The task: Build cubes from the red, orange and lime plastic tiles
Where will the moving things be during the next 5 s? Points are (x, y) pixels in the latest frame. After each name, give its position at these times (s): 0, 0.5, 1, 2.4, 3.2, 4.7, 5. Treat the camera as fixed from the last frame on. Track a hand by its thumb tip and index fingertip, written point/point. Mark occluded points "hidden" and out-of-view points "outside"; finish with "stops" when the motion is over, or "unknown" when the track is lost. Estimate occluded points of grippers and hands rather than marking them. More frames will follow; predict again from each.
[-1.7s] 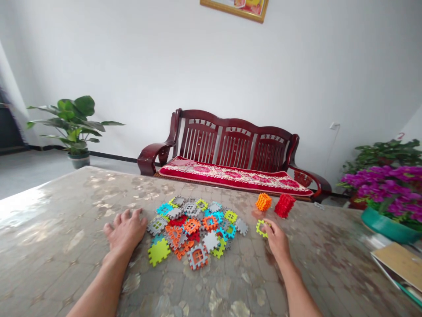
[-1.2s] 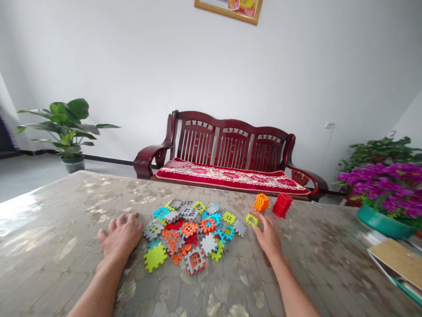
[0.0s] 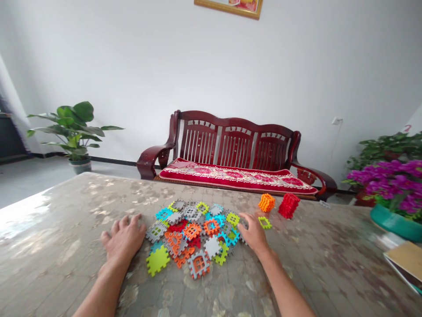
lime window tile: (233, 219) (239, 214) (246, 216) (266, 219) stops
right hand: (242, 224)/(238, 215) (245, 217)/(240, 215) (247, 222)/(249, 213) (268, 223)/(276, 213) (265, 224)/(273, 214) (226, 248)/(224, 243) (226, 251)/(224, 248)

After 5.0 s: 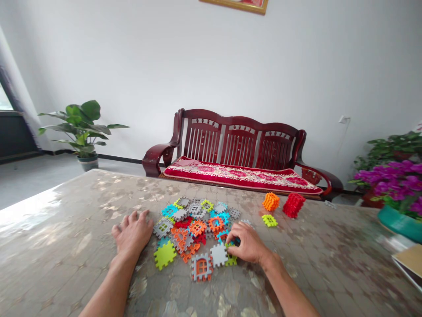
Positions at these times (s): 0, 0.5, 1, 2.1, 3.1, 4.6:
lime window tile: (231, 255) (232, 240) (235, 229) (250, 218) (273, 216) (268, 219)
right hand: (231, 249)/(228, 246) (235, 232)/(235, 234) (239, 227)/(240, 218) (251, 222)/(252, 212) (273, 217)/(284, 211) (218, 209)/(216, 202)

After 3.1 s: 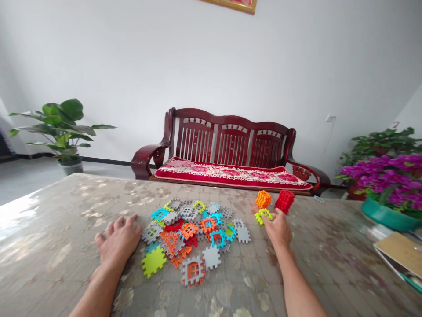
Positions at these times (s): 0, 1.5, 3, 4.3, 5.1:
left hand: (138, 223)/(135, 217) (136, 226)/(136, 217) (138, 224)/(137, 217) (140, 223)/(142, 216) (149, 224)/(154, 218)
right hand: (265, 215)/(275, 208) (210, 209)/(208, 203) (271, 214)/(270, 211) (257, 213)/(262, 206) (178, 208)/(180, 214)

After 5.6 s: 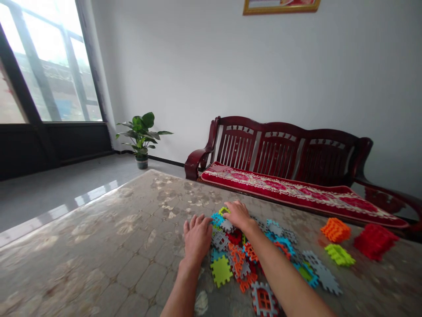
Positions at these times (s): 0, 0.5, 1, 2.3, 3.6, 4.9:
lime cut-out tile: (224, 211) (222, 211) (241, 209) (341, 250) (347, 253) (347, 253)
left hand: (208, 226)/(212, 221) (208, 227)/(212, 221) (208, 226)/(211, 221) (208, 224)/(209, 220) (208, 234)/(211, 228) (198, 223)/(201, 218)
right hand: (225, 214)/(224, 205) (226, 215)/(223, 206) (246, 208)/(242, 201) (332, 246)/(347, 244) (278, 254)/(272, 240) (219, 288)/(219, 266)

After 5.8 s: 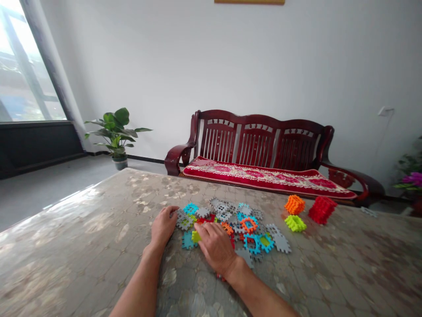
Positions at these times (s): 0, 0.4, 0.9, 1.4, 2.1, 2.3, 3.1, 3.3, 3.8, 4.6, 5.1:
solid lime tile: (196, 236) (237, 213) (252, 218) (254, 215) (300, 219) stops
blue open-frame tile: (265, 241) (265, 241) (265, 241) (265, 241) (265, 241) (265, 241) (265, 241) (265, 241) (265, 241) (262, 230) (265, 219)
right hand: (198, 242)/(193, 228) (241, 211)/(237, 205) (253, 220)/(255, 213) (254, 219)/(256, 208) (298, 220)/(308, 213) (296, 221)/(306, 213) (267, 219)/(264, 213) (270, 226)/(263, 217) (269, 248)/(256, 226) (264, 231)/(262, 224) (270, 221)/(269, 220)

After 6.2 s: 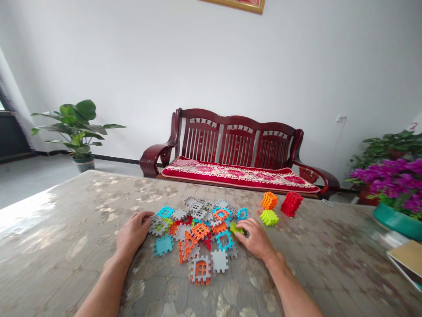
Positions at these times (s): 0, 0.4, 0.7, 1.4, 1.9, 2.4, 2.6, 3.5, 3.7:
solid lime tile: (236, 228) (253, 222) (254, 222) (259, 210) (274, 213) (272, 214) (268, 214) stops
right hand: (237, 232)/(236, 230) (257, 215)/(254, 214) (251, 221)/(252, 216) (256, 215)/(261, 207) (271, 213)/(279, 209) (268, 213)/(273, 207) (255, 215)/(254, 210) (213, 231)/(214, 239) (210, 229)/(207, 234)

